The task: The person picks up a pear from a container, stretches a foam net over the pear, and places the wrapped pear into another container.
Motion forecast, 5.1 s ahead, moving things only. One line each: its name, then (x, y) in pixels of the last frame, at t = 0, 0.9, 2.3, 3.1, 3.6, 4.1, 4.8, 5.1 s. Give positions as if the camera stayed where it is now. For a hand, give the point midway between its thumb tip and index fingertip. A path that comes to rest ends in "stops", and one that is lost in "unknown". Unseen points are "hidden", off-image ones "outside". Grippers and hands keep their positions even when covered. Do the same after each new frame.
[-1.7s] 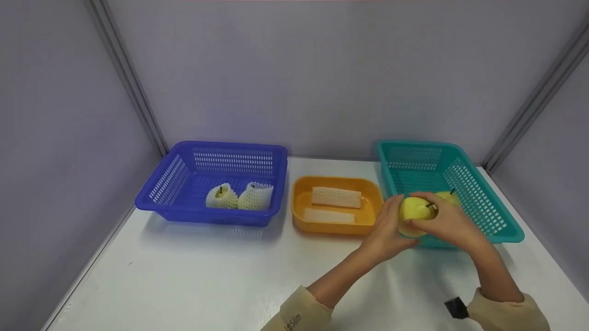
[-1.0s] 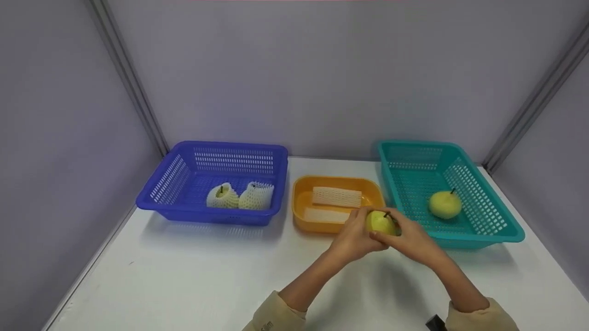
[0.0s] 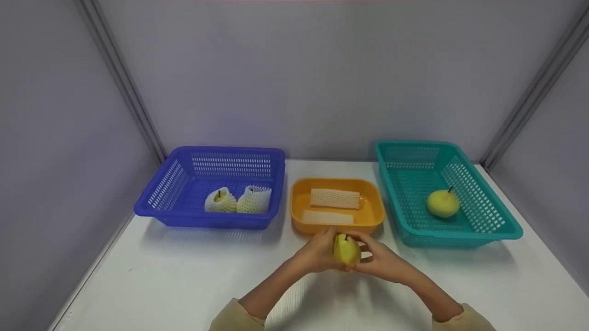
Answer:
yellow-green pear: (346, 251) (339, 263) (336, 269) stops
left hand: (345, 252) (337, 265) (334, 269) (331, 266) (306, 233) (297, 222) (295, 213) (296, 213)
right hand: (343, 248) (334, 261) (334, 268) (336, 267) (347, 251) (353, 237) (351, 221) (348, 213)

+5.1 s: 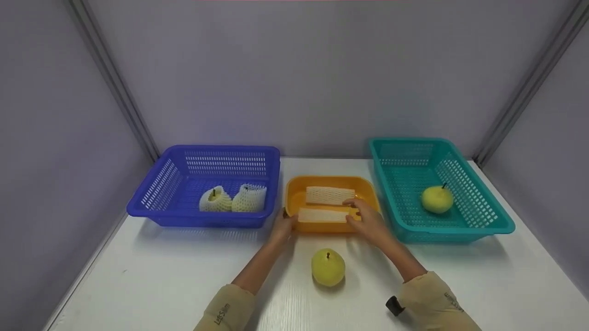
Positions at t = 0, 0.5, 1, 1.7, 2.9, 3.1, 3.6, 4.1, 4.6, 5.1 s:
white foam net sleeve: (324, 216) (324, 216) (323, 216) (323, 214) (328, 196) (329, 197) (330, 208) (330, 214) stops
left hand: (291, 211) (293, 210) (293, 211) (292, 212) (292, 212) (292, 212) (292, 212) (291, 212) (288, 217) (309, 215)
right hand: (344, 210) (336, 210) (335, 211) (337, 214) (347, 198) (349, 200) (351, 209) (350, 216) stops

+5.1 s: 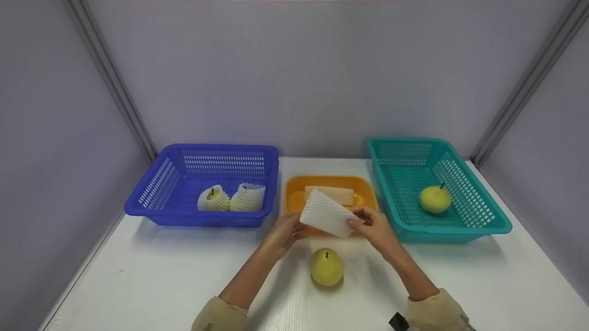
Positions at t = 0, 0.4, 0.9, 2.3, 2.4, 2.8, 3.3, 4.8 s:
white foam net sleeve: (328, 214) (332, 213) (330, 218) (341, 218) (342, 221) (343, 226) (336, 230) (328, 254)
left hand: (307, 215) (328, 219) (334, 226) (326, 216) (330, 220) (333, 227) (321, 220) (311, 247)
right hand: (347, 218) (342, 218) (340, 220) (350, 212) (351, 212) (352, 213) (347, 222) (338, 248)

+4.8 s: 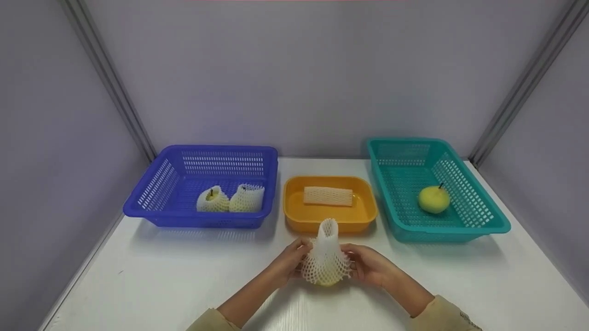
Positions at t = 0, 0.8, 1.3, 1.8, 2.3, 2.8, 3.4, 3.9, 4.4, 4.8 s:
left hand: (310, 247) (309, 253) (309, 257) (303, 256) (320, 255) (322, 261) (319, 267) (318, 269) (317, 263) (321, 261)
right hand: (337, 248) (337, 253) (336, 256) (344, 255) (337, 252) (331, 258) (332, 265) (331, 267) (330, 262) (330, 258)

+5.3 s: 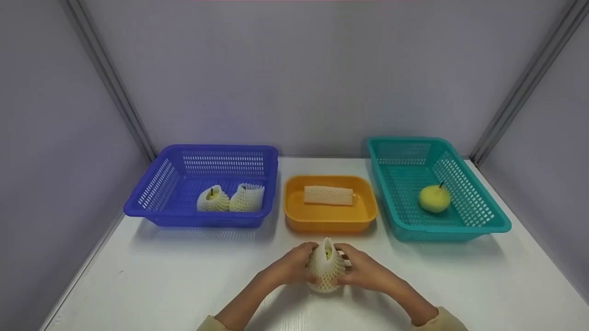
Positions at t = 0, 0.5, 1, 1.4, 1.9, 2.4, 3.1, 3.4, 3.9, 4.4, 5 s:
yellow-green pear: (327, 268) (328, 269) (328, 268) (328, 250) (334, 226) (331, 218) (328, 219) (327, 221) (332, 221) (333, 225) (331, 232)
white foam net sleeve: (326, 268) (327, 271) (327, 271) (328, 252) (334, 229) (331, 220) (328, 221) (327, 223) (332, 223) (333, 227) (330, 234)
left hand: (318, 264) (316, 268) (318, 267) (318, 252) (319, 228) (315, 219) (319, 218) (320, 219) (327, 220) (324, 225) (325, 234)
right hand: (330, 263) (330, 266) (328, 266) (332, 250) (341, 222) (347, 214) (346, 218) (347, 220) (346, 215) (345, 220) (341, 229)

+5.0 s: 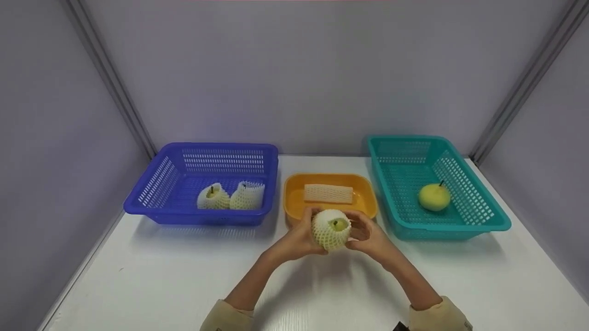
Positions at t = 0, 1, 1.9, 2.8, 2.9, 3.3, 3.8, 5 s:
yellow-green pear: (331, 230) (332, 230) (336, 223) (340, 223) (340, 223) (339, 223) (333, 218) (336, 209)
white foam net sleeve: (330, 232) (331, 232) (337, 224) (341, 224) (341, 224) (340, 224) (333, 219) (337, 210)
left hand: (325, 232) (326, 229) (326, 218) (326, 220) (326, 221) (330, 223) (325, 213) (323, 201)
right hand: (341, 227) (348, 225) (346, 218) (348, 215) stops

